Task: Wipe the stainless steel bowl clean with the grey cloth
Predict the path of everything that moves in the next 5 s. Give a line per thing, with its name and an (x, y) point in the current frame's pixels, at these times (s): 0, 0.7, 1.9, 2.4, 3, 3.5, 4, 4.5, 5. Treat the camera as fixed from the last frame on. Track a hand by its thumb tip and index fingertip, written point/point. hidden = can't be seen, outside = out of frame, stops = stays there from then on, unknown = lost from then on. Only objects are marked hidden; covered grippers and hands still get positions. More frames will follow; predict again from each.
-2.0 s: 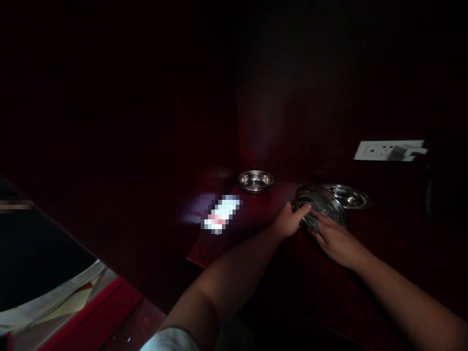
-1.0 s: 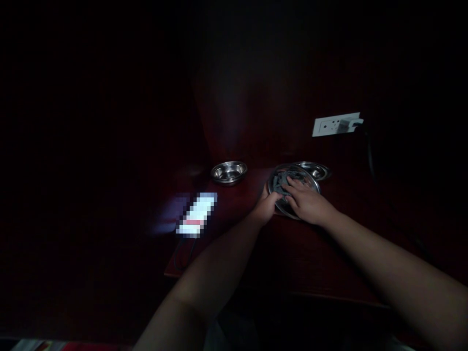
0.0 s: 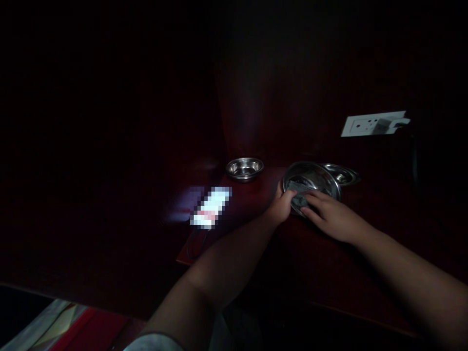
large stainless steel bowl: (311, 188) (316, 195) (321, 196) (312, 191) (312, 188) (319, 193) (313, 190) (308, 187) (318, 193)
grey cloth: (301, 200) (305, 188) (307, 186) (308, 197) (304, 202) (310, 187) (307, 199) (301, 202) (301, 198)
left hand: (295, 191)/(291, 179) (300, 197)/(297, 179) (303, 196)/(302, 178) (296, 192)/(294, 177) (295, 191)/(292, 177) (300, 196)/(299, 181) (297, 194)/(294, 179) (294, 192)/(289, 176) (296, 192)/(300, 188)
right hand: (302, 209)/(297, 203) (302, 203)/(305, 186) (303, 203)/(299, 195) (316, 210)/(308, 204) (305, 209)/(297, 205) (318, 199)/(305, 187) (313, 206)/(317, 205) (304, 211)/(304, 216) (308, 211)/(289, 199)

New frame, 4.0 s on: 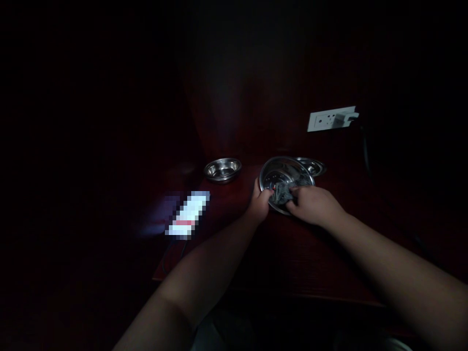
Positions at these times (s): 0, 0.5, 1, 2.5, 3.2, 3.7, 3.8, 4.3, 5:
left hand: (272, 191)/(269, 176) (270, 188)/(264, 174) (272, 189)/(276, 184) (272, 191)/(270, 177) stops
right hand: (288, 200)/(292, 198) (280, 206)/(281, 211) (284, 206)/(266, 196) (296, 206)/(297, 209) (292, 206)/(292, 210) (286, 203)/(273, 202) (286, 203)/(272, 201) (290, 201)/(275, 189) (290, 198)/(277, 187)

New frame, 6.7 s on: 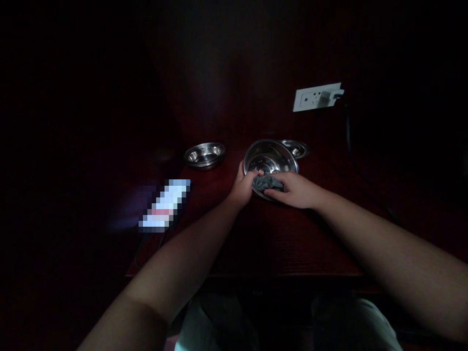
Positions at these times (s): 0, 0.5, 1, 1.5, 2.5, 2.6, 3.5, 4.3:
right hand: (266, 193)/(262, 191) (266, 192)/(262, 190) (272, 189)/(271, 191) (274, 188)/(272, 191) (267, 191)/(252, 179) (269, 191)/(254, 180) (279, 189)/(276, 194) (271, 192)/(271, 197)

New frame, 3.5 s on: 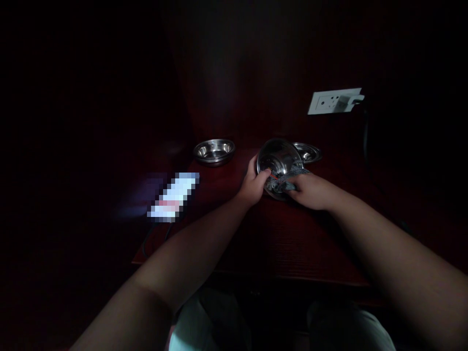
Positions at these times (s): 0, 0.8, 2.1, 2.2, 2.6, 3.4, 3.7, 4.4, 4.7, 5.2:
grey cloth: (281, 184) (281, 185) (281, 184) (281, 184) (284, 181) (282, 184) (282, 183) (283, 177) (284, 173) (289, 172)
left hand: (269, 168)/(261, 154) (266, 169)/(262, 155) (266, 168)/(261, 157) (267, 168)/(262, 156) (273, 167)/(265, 157) (274, 176)/(268, 164) (273, 176)/(268, 165) (270, 167)/(268, 164) (284, 185)/(274, 162) (285, 176)/(279, 162)
right hand: (288, 191)/(284, 195) (280, 193)/(279, 198) (282, 191)/(280, 197) (283, 191)/(281, 196) (284, 189)/(281, 193) (281, 189)/(276, 193) (285, 189)/(283, 196) (280, 188)/(267, 177) (282, 185)/(268, 173) (281, 181)/(270, 166)

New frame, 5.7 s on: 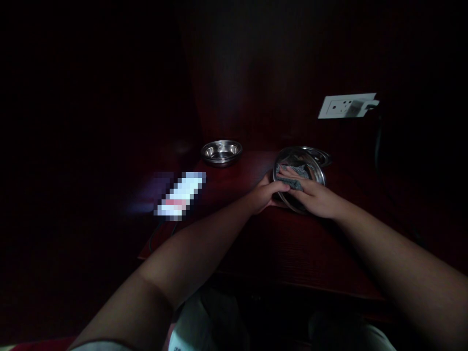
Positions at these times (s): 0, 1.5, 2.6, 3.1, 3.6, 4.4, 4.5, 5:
large stainless steel bowl: (299, 179) (299, 179) (288, 172) (290, 174) (292, 176) (290, 175) stops
grey cloth: (293, 178) (291, 174) (290, 185) (288, 181) (289, 180) (286, 181) (287, 179) (283, 174)
left hand: (289, 188)/(287, 169) (290, 187)/(287, 169) (280, 185)/(275, 168) stops
right hand: (286, 189)/(272, 175) (296, 191)/(278, 170) (297, 197)/(276, 192) (294, 196)/(272, 184) (295, 195)/(272, 182) (293, 195)/(273, 184) (292, 195)/(272, 184) (290, 189)/(277, 171)

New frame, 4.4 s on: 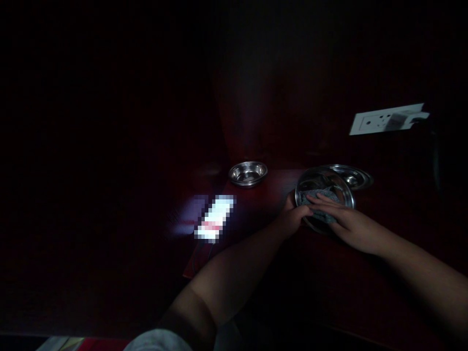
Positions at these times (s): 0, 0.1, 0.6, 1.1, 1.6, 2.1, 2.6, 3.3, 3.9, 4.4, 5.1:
large stainless steel bowl: (324, 200) (325, 200) (322, 197) (320, 194) (320, 195) (324, 199) (322, 194) (315, 190) (329, 204) (324, 203) (323, 202)
grey cloth: (320, 205) (320, 203) (315, 196) (317, 212) (313, 215) (317, 192) (322, 198) (313, 216) (314, 199) (318, 195) (319, 203)
right hand: (328, 221)/(304, 208) (327, 220)/(304, 207) (324, 213)/(308, 193) (326, 220)/(312, 216) (321, 221)/(298, 202) (326, 210)/(310, 189) (328, 215)/(316, 201) (326, 224)/(303, 212) (328, 219)/(300, 206) (329, 209)/(311, 198) (332, 215)/(314, 201)

